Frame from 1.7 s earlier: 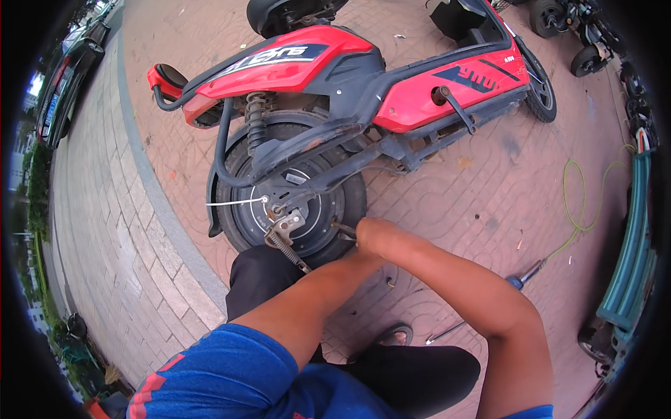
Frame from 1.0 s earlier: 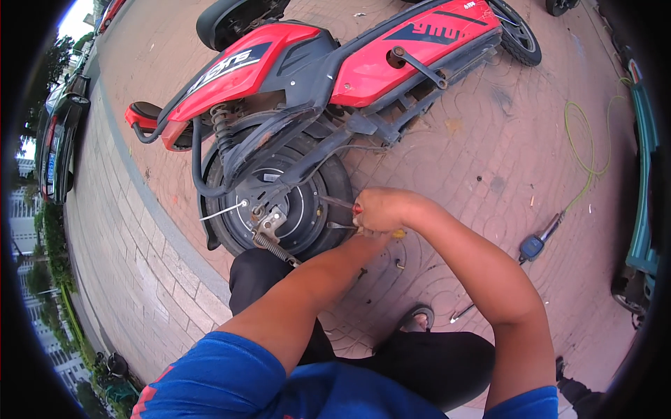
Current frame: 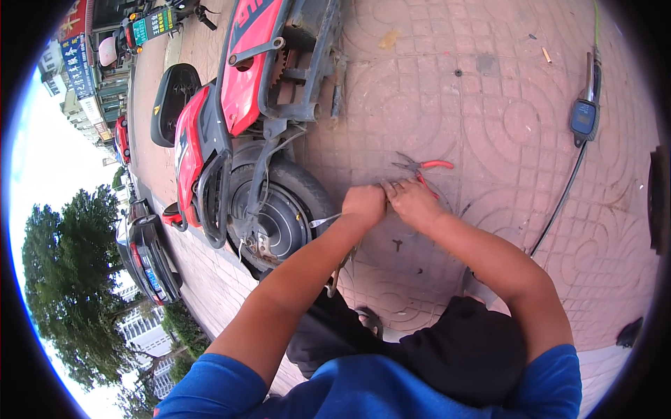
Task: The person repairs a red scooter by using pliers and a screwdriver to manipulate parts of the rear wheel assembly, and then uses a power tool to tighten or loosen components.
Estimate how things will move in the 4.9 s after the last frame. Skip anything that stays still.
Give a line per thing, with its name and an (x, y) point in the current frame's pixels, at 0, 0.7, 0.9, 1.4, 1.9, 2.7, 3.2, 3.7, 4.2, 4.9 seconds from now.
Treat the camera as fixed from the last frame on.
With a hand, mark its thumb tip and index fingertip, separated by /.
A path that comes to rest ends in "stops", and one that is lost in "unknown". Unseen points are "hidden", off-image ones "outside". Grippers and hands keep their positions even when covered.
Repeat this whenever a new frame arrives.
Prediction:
yellow-handled screwdriver: (351, 213) (393, 217) (377, 233) (360, 242) (362, 229) (357, 247) (353, 252) (354, 243) (412, 232) (428, 225)
left hand: (379, 202)/(375, 197) (340, 188)/(318, 190) (341, 186)/(319, 188) (342, 186)/(320, 189) (342, 186)/(321, 189) (340, 183)/(319, 187) (340, 183)/(319, 186) (339, 181)/(318, 184) (341, 182)/(322, 186) (349, 164)/(338, 170)
right hand: (400, 203)/(389, 181) (417, 225)/(403, 208) (399, 250)/(383, 226) (373, 253)/(363, 240) (375, 238)/(363, 227) (368, 261)/(362, 247) (361, 264)/(354, 250) (367, 256)/(360, 238) (431, 242)/(420, 229) (440, 172)/(446, 166)

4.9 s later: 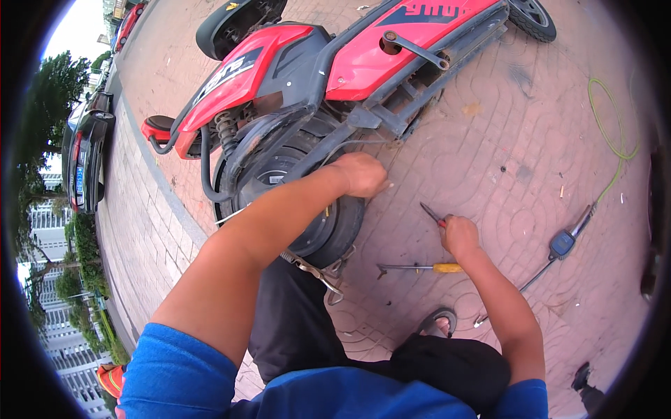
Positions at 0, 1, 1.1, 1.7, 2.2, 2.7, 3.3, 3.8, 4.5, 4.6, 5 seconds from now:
red-handled pliers: (439, 221) (351, 212) (351, 214) (349, 226) (360, 228) hidden hidden hidden (351, 214) stops
left hand: (389, 187)/(370, 185) (401, 169)/(387, 170) (400, 170)/(386, 170) (400, 172)/(386, 173) (399, 172)/(385, 172) stops
right hand: (442, 229)/(448, 226) (366, 221)/(371, 218) (365, 221)/(371, 217) (359, 230)/(358, 228) (354, 233)/(349, 223) (369, 230)/(367, 226) (365, 228)/(373, 229) (364, 226)/(373, 226) (368, 223)/(371, 224) stops

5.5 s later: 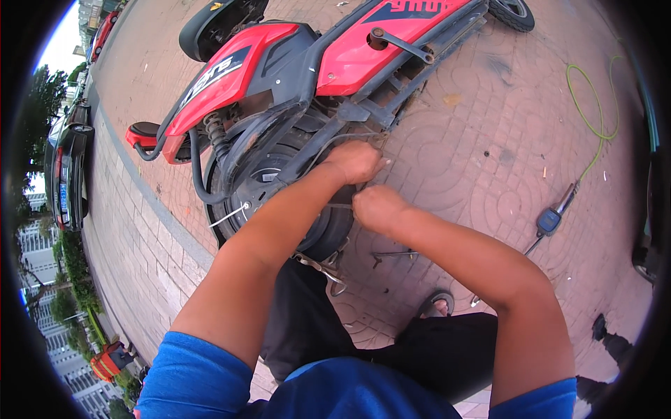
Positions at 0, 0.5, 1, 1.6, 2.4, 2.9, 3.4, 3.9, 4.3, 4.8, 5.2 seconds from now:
red-handled pliers: (346, 206) (385, 225) (422, 255) (420, 252) (440, 255) stops
yellow-handled screwdriver: (404, 253) (404, 253) (404, 253) (404, 253) (404, 253) (404, 253) (411, 255) (420, 270) (404, 253) (366, 245) (359, 254)
left hand: (385, 163)/(368, 165) (379, 159)/(362, 160) (370, 158)/(349, 159) (357, 189)/(337, 182) (303, 182)/(339, 170) (302, 182)/(335, 169) (306, 184)/(340, 171) (305, 182)/(343, 169) (302, 183)/(342, 168) (305, 186)/(345, 170) (308, 186)/(343, 173)
right hand: (360, 212)/(366, 214) (390, 236)/(401, 232) (421, 264)/(426, 255) (423, 258)/(426, 251) (317, 219)/(333, 203) (318, 212)/(335, 206) (421, 267)/(421, 257) (426, 285)/(426, 273) (410, 267)/(399, 256) (362, 248)/(346, 246) (341, 242)/(333, 255)

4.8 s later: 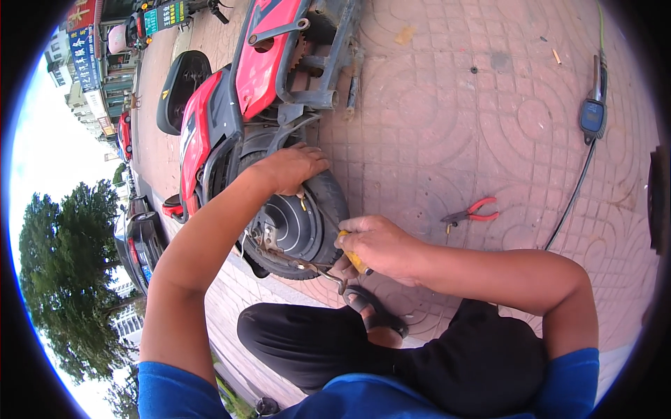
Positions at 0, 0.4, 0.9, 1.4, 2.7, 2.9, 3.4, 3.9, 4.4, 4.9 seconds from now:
yellow-handled screwdriver: (342, 235) (309, 250) (286, 245) (290, 244) (303, 265) (313, 264) (442, 243) (442, 261) stops
left hand: (297, 194)/(329, 163) (301, 193)/(329, 166) (308, 195)/(334, 172) (312, 194)/(338, 173) (312, 192)/(334, 174) (312, 189)/(331, 171) (310, 182)/(328, 165) (327, 256)/(336, 227) (343, 322)/(353, 307) (356, 302)/(364, 285)
right hand: (339, 239)/(335, 240) (307, 240)/(305, 254) (287, 249)/(288, 263) (287, 243)/(284, 256) (314, 276)/(318, 287) (332, 282)/(345, 276) (453, 260)/(467, 247) (417, 119)/(412, 125) (343, 148)/(333, 163) (407, 169)/(413, 164)

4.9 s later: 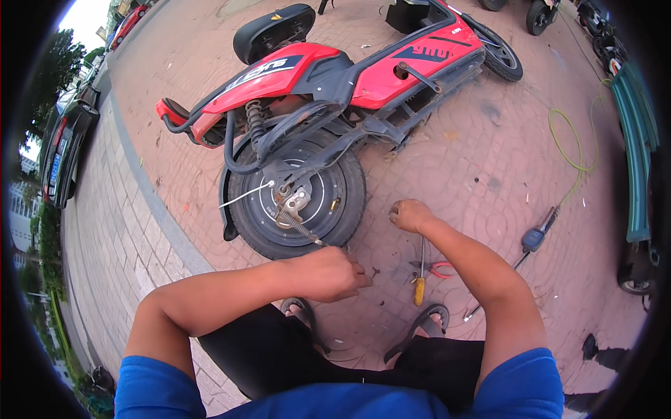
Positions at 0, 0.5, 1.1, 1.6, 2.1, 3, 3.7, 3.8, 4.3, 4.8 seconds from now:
blue tire inflator gun with hose: (533, 239) (538, 241) (461, 247) (450, 252) (457, 251) hidden (477, 264) (477, 263) (480, 259) (482, 258)
left hand: (359, 294)/(373, 281) (334, 253)/(340, 236) (334, 209)/(335, 204) (341, 203)/(342, 188) (345, 197)/(342, 197) (350, 217)/(355, 211) (334, 204)/(351, 191) (333, 203)/(348, 191) (337, 192)/(345, 184) (337, 192)/(341, 187)
right hand: (404, 217)/(405, 217) (487, 307)/(486, 305) (375, 227)/(378, 224) (365, 220)/(366, 225) (362, 207)/(363, 213) (371, 206)/(356, 222) (347, 223)/(343, 227) (345, 222)/(342, 226) (340, 208)/(337, 213) (345, 205)/(341, 210)

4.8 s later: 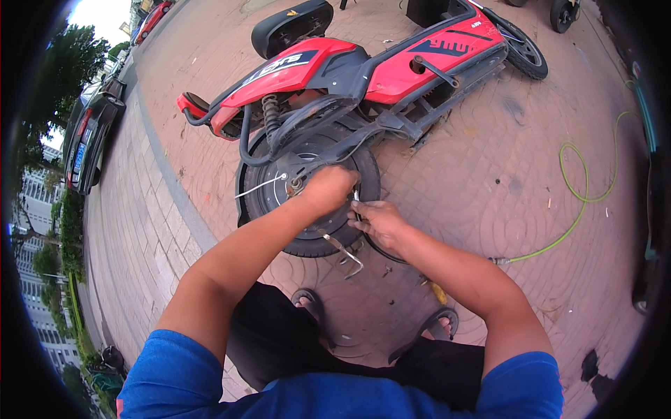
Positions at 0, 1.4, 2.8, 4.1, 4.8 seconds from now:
blue tire inflator gun with hose: (489, 261) (494, 259) (430, 260) (426, 258) (424, 256)
left hand: (346, 188)/(350, 184) (352, 208)/(354, 189) (355, 207)/(353, 184) (376, 204)/(376, 180) (374, 199)/(361, 191)
right hand: (353, 202)/(350, 207) (349, 193)/(348, 202) (463, 270)/(468, 262) (459, 268)/(464, 264) (456, 268)/(461, 263)

